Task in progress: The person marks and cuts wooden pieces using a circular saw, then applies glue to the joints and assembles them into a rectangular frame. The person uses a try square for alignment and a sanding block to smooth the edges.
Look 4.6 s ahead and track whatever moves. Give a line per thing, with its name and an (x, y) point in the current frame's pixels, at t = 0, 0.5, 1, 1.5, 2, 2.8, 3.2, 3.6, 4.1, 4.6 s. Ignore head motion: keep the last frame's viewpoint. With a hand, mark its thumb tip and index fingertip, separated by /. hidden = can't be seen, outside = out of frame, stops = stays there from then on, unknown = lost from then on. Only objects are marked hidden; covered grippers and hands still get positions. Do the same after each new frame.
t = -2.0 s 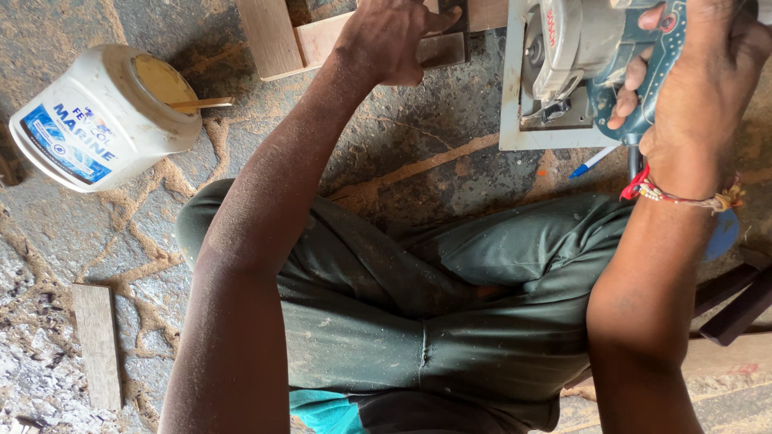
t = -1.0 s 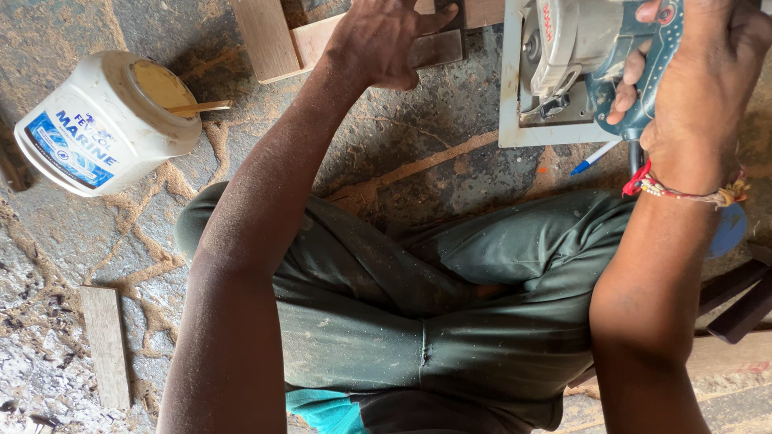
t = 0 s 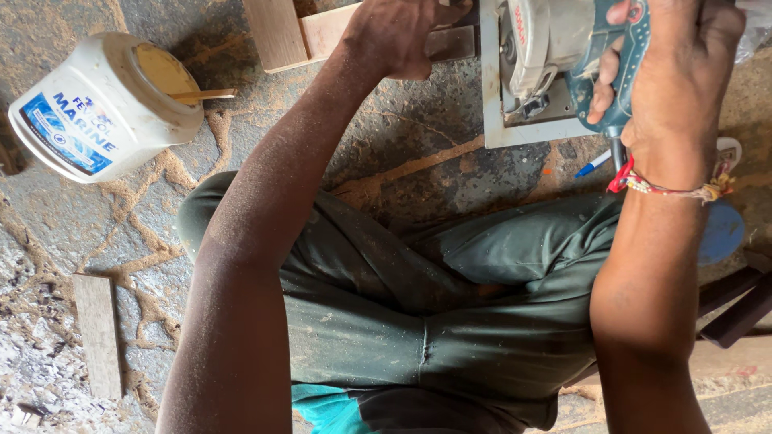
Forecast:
teal and silver circular saw: (569, 55) (567, 47) (584, 54) (603, 54) (586, 63) (563, 36) (579, 57) (599, 52) (583, 61) (566, 38)
left hand: (415, 53)/(454, 4) (419, 49)/(456, 5) (422, 55)/(462, 12) (413, 52)/(457, 9) (417, 50)/(437, 8) (413, 50)/(458, 9) (414, 52)/(458, 7) (414, 52)/(460, 4) (418, 51)/(439, 10) (418, 52)/(461, 3)
right hand: outside/(634, 32) outside/(635, 19) outside/(652, 33) outside/(677, 45) outside/(644, 50) outside outside/(647, 28) outside/(683, 23) outside/(633, 45) outside/(628, 12)

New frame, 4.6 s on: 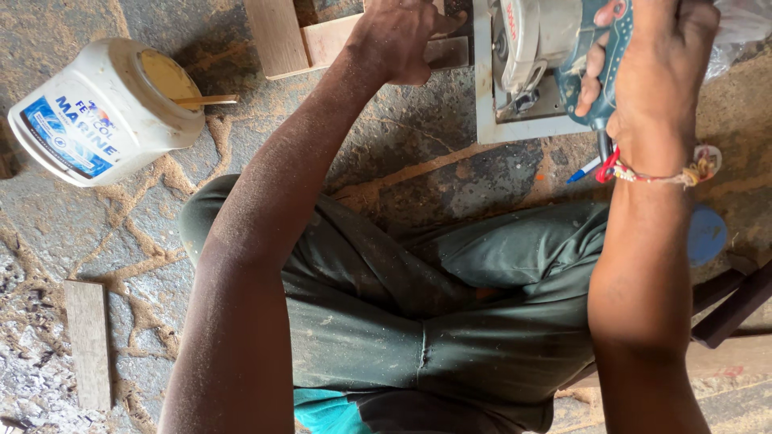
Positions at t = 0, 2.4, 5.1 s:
teal and silver circular saw: (558, 51) hidden (557, 102)
metal try square: (454, 46) outside hidden
right hand: outside/(617, 27) outside (642, 48)/(617, 90)

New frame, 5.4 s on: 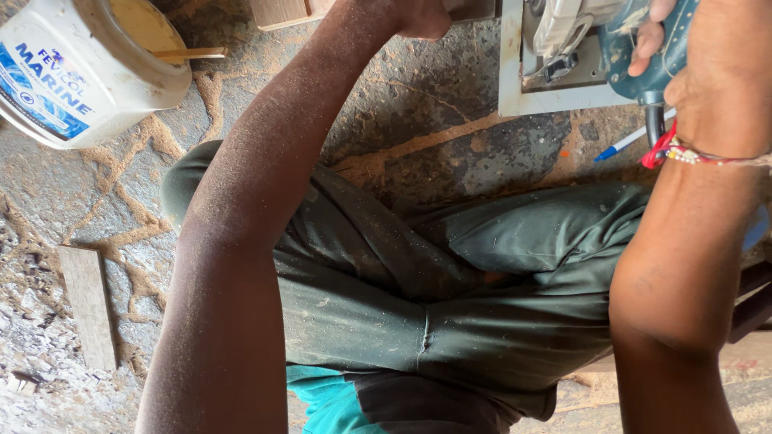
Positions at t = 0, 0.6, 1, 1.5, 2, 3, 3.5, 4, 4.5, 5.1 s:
teal and silver circular saw: (596, 36) (610, 34) (624, 43) (601, 35) (596, 8) hidden hidden hidden hidden hidden
metal try square: (474, 8) (473, 7) (475, 7) (475, 4) (477, 5) outside outside outside outside outside
left hand: (440, 16)/(446, 8) (424, 23)/outside (425, 19)/outside (425, 21)/outside (437, 19)/outside (430, 4)/outside (426, 5)/outside (425, 4)/outside (505, 80)/outside (503, 44)/outside
right hand: outside/(678, 21) outside/(694, 11) outside/(715, 24) outside/(684, 2) outside unknown

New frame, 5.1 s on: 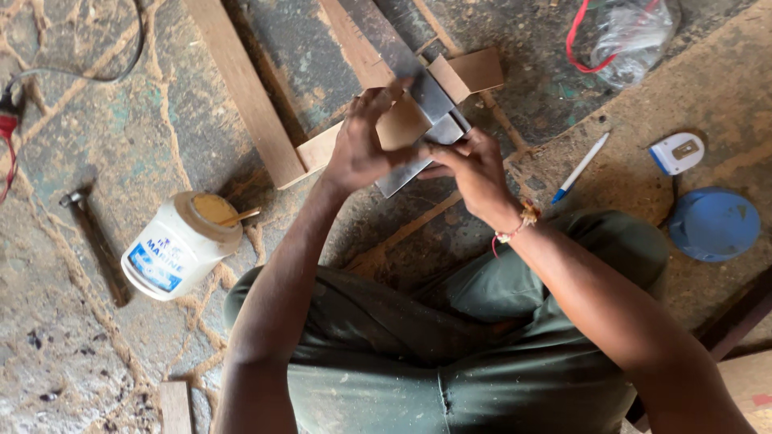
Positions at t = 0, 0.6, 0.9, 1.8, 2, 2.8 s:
metal try square: (432, 102) (487, 87) (488, 84) (491, 95) (487, 101) (480, 113)
light plywood strip: (404, 118) (347, 112) (358, 106) (345, 109) (345, 108) (351, 116)
left hand: (417, 143)/(406, 77) (343, 121)/(331, 87) (357, 131)/(344, 90) (343, 139)/(329, 90) (340, 139)/(328, 89) (335, 134)/(332, 110)
right hand: (432, 146)/(430, 137) (480, 114)/(477, 114) (480, 106)/(485, 102) (507, 77)/(518, 70) (505, 75)/(525, 60) (562, 83)/(566, 86)

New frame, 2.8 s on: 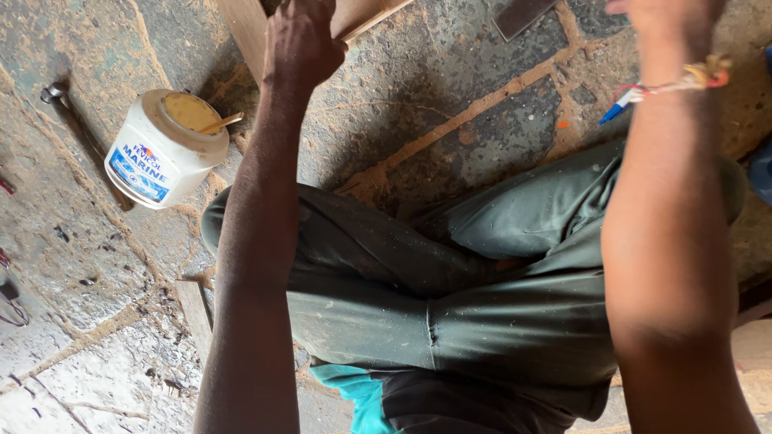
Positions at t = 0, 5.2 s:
right hand: outside (515, 78)/(523, 16)

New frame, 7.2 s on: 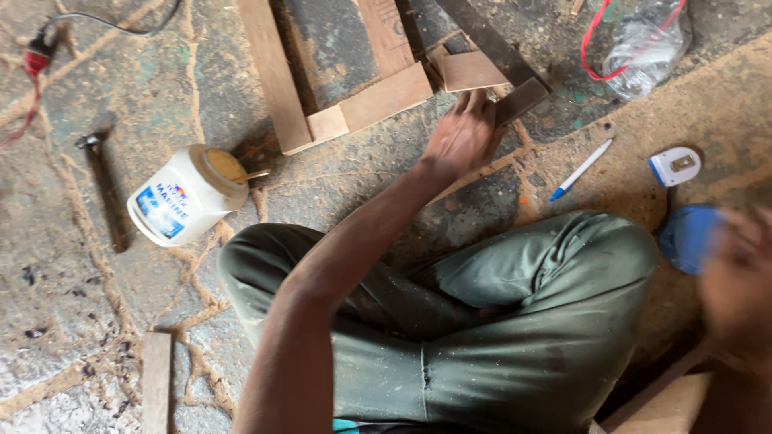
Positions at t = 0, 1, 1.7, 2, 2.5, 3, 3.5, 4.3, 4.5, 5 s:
teal and silver circular saw: hidden hidden hidden hidden hidden hidden outside outside outside (481, 78)
metal try square: (513, 70) (419, 75) (415, 67) (416, 68) (409, 67) (410, 69) (403, 56) (387, 38) (395, 43) (410, 61)
light plywood strip: (386, 98) (387, 89) (392, 78) (395, 75) (391, 74) (390, 74) (387, 67) (376, 66) (382, 70) (389, 79)
brown rectangular plywood offcut: (473, 71) (473, 71) (473, 71) (473, 71) (473, 71) (459, 39) outside outside outside hidden
left hand: (496, 129)/(484, 107) (385, 105)/(371, 77) (395, 124)/(400, 55) (397, 129)/(400, 56) (397, 132)/(410, 66) (389, 121)/(413, 71) (391, 122)/(413, 65) (389, 122)/(407, 61) (392, 121)/(411, 63) (400, 125)/(417, 70)

